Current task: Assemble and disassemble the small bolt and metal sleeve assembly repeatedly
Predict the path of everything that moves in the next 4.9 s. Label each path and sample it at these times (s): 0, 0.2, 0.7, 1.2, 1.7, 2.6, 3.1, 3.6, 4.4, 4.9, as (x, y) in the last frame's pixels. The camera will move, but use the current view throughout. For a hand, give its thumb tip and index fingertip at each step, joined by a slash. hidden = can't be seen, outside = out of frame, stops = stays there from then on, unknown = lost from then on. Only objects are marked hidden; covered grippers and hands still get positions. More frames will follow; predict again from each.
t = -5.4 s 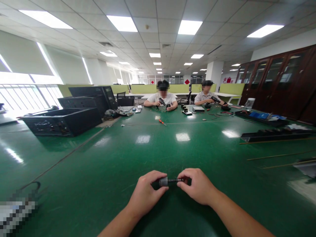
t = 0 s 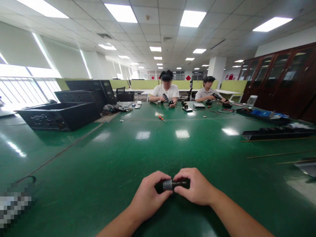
black bolt and metal sleeve assembly: (170, 185) (170, 185) (169, 184) (169, 184) (168, 183) (167, 181) (166, 180) (166, 180) (165, 180) (164, 178)
left hand: (169, 191)/(172, 183) (170, 191)/(172, 183) (168, 189)/(171, 181) (167, 188)/(169, 180) (167, 188)/(169, 180) (165, 186)/(167, 178) (164, 185)/(166, 178) (163, 186)/(166, 178) stops
right hand: (177, 190)/(173, 185) (176, 189)/(174, 186) (177, 187)/(175, 185) (177, 188)/(175, 185) (176, 186)/(176, 185) (177, 184)/(177, 183) (177, 183)/(177, 183) (178, 183)/(178, 182) stops

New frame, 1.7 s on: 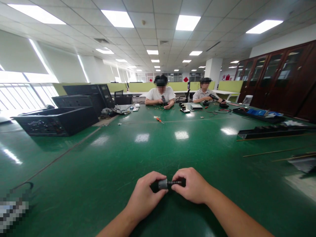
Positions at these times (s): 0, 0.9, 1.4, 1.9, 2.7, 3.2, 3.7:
black bolt and metal sleeve assembly: (165, 184) (164, 183) (163, 182) (163, 182) (163, 181) (161, 180) (161, 179)
left hand: (164, 189)/(166, 181) (162, 187)/(165, 179) (162, 187)/(164, 179) (161, 187)/(163, 179) (160, 187)/(163, 179) (160, 186)/(162, 178) (160, 185)/(161, 177)

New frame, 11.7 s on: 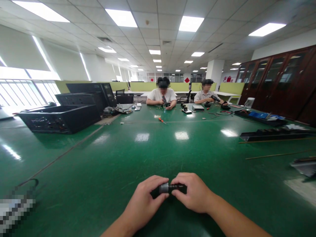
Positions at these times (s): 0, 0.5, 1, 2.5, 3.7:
right hand: (175, 193)/(171, 190) (175, 193)/(172, 190) (175, 192)/(173, 189) (177, 190)/(175, 188) (177, 188)/(176, 186)

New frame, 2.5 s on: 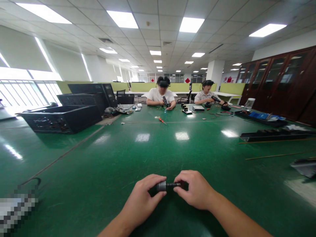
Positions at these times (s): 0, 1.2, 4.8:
right hand: (176, 189)/(175, 188) (177, 188)/(176, 186) (174, 227)/(164, 206)

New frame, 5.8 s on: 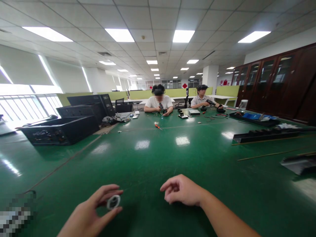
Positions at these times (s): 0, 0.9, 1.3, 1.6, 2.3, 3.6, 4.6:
black bolt and metal sleeve assembly: (113, 202) (159, 196) (160, 196) (160, 197) (159, 197) (158, 196) (157, 194)
left hand: (121, 207)/(119, 190) (159, 201)/(161, 195) (160, 202)/(161, 195) (161, 202)/(161, 196) (160, 202)/(161, 195) (158, 200)/(159, 194) (156, 199)/(158, 192)
right hand: (164, 203)/(161, 193) (165, 203)/(162, 193) (164, 202)/(163, 200) (165, 201)/(163, 201) (165, 201)/(164, 200) (165, 198)/(164, 198) (165, 197)/(165, 197)

